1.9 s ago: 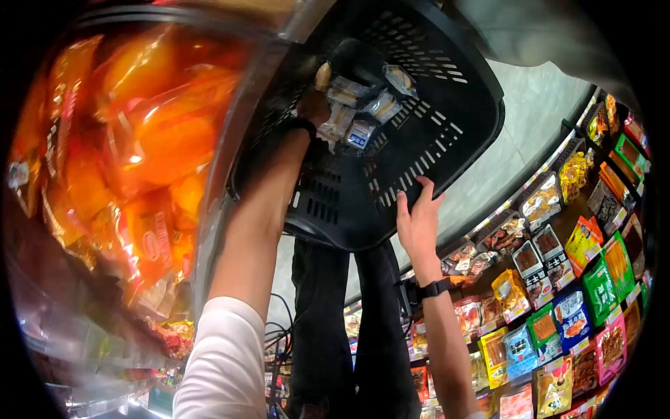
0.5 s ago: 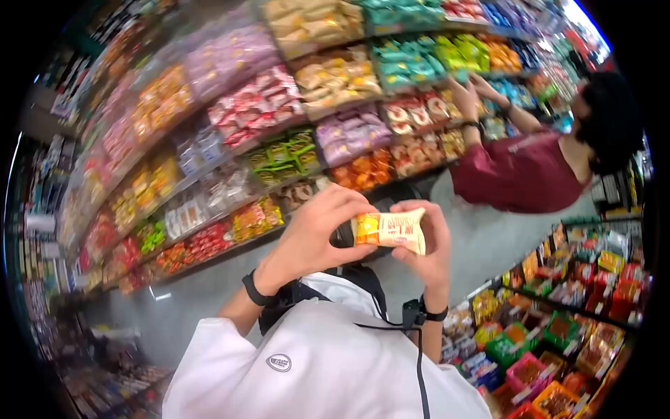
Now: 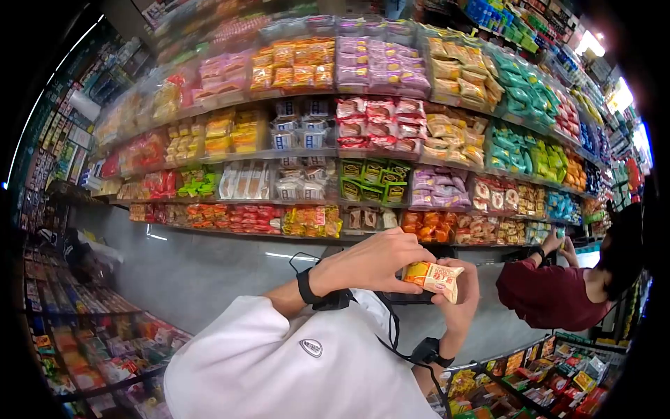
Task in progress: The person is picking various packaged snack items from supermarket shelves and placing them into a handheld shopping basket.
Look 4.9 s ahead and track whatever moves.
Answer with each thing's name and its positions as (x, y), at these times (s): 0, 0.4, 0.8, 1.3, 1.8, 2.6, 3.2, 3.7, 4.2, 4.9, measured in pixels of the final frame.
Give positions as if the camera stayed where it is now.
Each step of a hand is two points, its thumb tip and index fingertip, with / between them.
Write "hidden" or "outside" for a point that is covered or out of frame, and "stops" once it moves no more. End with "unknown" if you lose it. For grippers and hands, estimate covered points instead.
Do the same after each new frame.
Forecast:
yellow and cream snack packet: (432, 278) (333, 213) (304, 179) (296, 189) (329, 179) (442, 194) (499, 85) (501, 80) hidden hidden
left hand: (417, 294)/(432, 262) (317, 228)/(335, 201) (288, 190)/(301, 170) (287, 193)/(310, 163) (325, 185)/(320, 161) (432, 194)/(436, 178) (500, 95)/(499, 79) (500, 94)/(502, 81) (448, 226)/(447, 225) (393, 273)/(392, 273)
right hand: (432, 297)/(451, 263) (339, 223)/(360, 205) (310, 181)/(331, 169) (312, 191)/(318, 182) (335, 205)/(349, 184) (453, 302)/(452, 297) (392, 348)/(388, 347) (402, 357)/(398, 355) (399, 333)/(393, 333) (403, 302)/(405, 308)

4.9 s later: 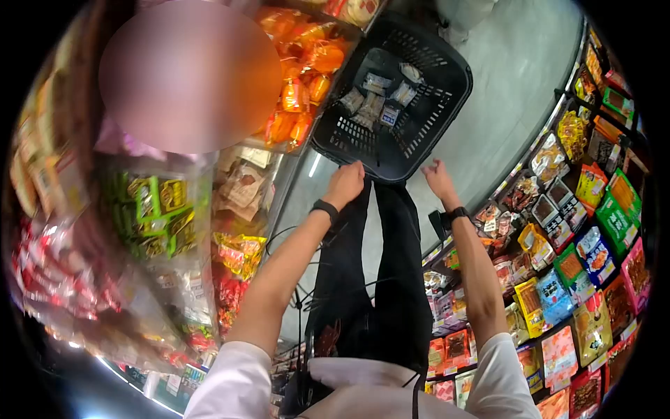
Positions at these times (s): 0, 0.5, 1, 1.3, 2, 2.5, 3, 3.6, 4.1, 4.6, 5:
clear bread packet with maroon label: (352, 101) (352, 101) (352, 101) (352, 98) (432, 130) hidden hidden hidden hidden hidden outside
left hand: (359, 173)/(360, 174) (359, 120)/(353, 117) (365, 112)/(356, 106) (365, 108)/(358, 100) (419, 155)/(423, 153) outside unknown
right hand: (422, 165)/(433, 161) (415, 152)/(435, 151) (415, 150)/(430, 150) (415, 149)/(430, 147) (434, 148)/(435, 148) unknown

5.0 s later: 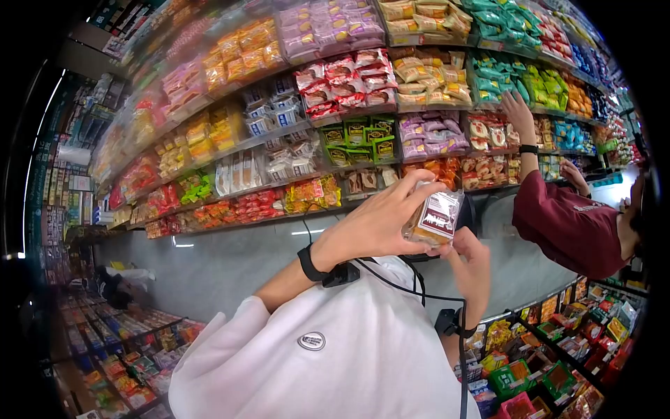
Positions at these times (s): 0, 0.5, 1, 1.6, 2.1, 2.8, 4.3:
clear bread packet with maroon label: (437, 216) (386, 172) (289, 160) (286, 152) (281, 148) (282, 151) hidden
left hand: (429, 250)/(444, 186) (365, 179)/(367, 141) (288, 163)/(284, 151) (291, 144)/(290, 140) (283, 145)/(283, 138) (298, 279)/(296, 279) (400, 217)/(400, 222)
right hand: (438, 247)/(445, 245) (393, 225)/(395, 203) (433, 273)/(429, 274) (385, 302)/(380, 302) (410, 293)/(403, 292) (441, 295)/(434, 298) (423, 309)/(424, 307)

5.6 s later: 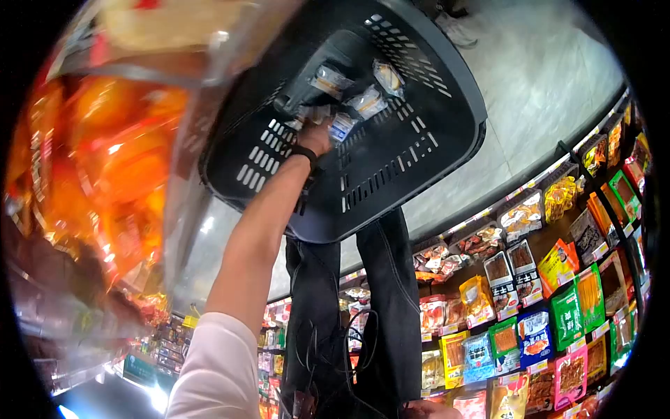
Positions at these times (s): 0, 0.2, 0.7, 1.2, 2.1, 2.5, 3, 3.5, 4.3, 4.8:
clear bread packet with maroon label: (315, 115) (336, 136) outside hidden outside outside outside outside (98, 310) (94, 322)
left hand: (332, 145)/(330, 121) (336, 167)/(332, 131) outside unknown
right hand: outside/(402, 407) outside/(392, 402) outside/(361, 408) outside outside outside outside outside (99, 349)/(90, 340) (106, 366)/(97, 360)

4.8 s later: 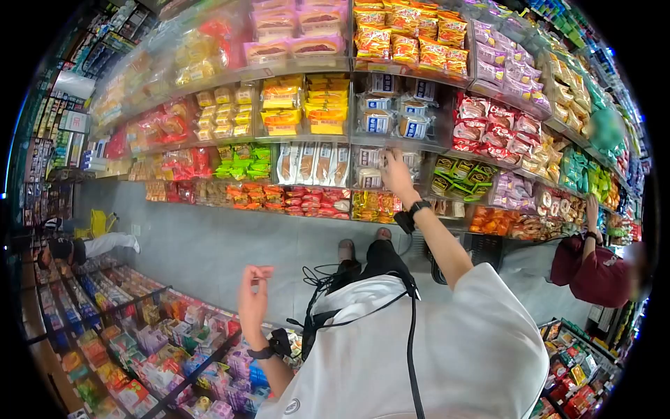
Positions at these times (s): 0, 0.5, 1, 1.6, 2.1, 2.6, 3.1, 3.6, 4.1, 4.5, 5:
clear bread packet with maroon label: (389, 158) (404, 156) (404, 156) (404, 156) hidden hidden hidden hidden hidden hidden hidden
clear bread packet with blue label: hidden hidden (445, 260) (445, 260) (445, 260) (445, 260) (445, 260) (445, 260) (445, 260) (445, 260) (424, 256)
black plastic shopping basket: (476, 255) (476, 255) (476, 255) (476, 255) (476, 255) (476, 255) (452, 258) (442, 257) stops
left hand: (262, 276)/(260, 276) (291, 308)/(293, 309) (296, 251)/(299, 253) (323, 296)/(321, 299) (347, 281)/(344, 285) (428, 254)/(427, 249) (438, 263)/(434, 263) (422, 252)/(418, 252) (429, 261)/(424, 260) (419, 260)/(414, 258) (405, 256)/(405, 255)
right hand: (384, 168)/(386, 157) (426, 289)/(419, 288) (401, 339)/(397, 336) (426, 337)/(420, 335) (450, 305)/(445, 305) (437, 279)/(441, 275) (429, 277)/(434, 273) (435, 276)/(435, 275) (446, 282)/(449, 291) (449, 279)/(452, 287) (450, 277)/(455, 284)

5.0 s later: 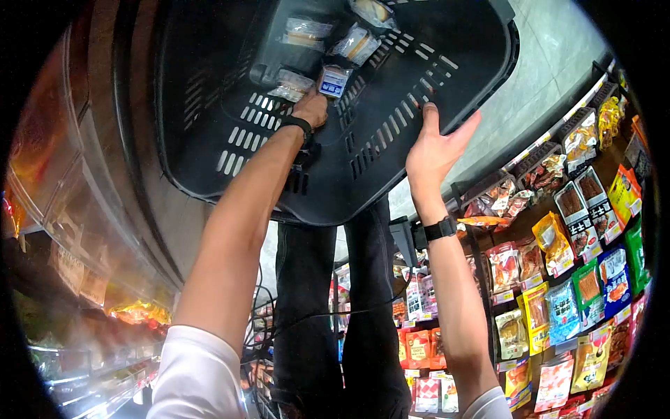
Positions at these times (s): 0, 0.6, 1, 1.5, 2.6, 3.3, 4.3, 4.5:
clear bread packet with blue label: (333, 83) (308, 118) hidden hidden hidden hidden hidden hidden
black plastic shopping basket: (335, 89) (317, 66) (294, 91) stops
left hand: (318, 110)/(319, 103) (306, 147)/(320, 127) unknown
right hand: (431, 105)/(470, 101) (429, 122)/(460, 112) unknown

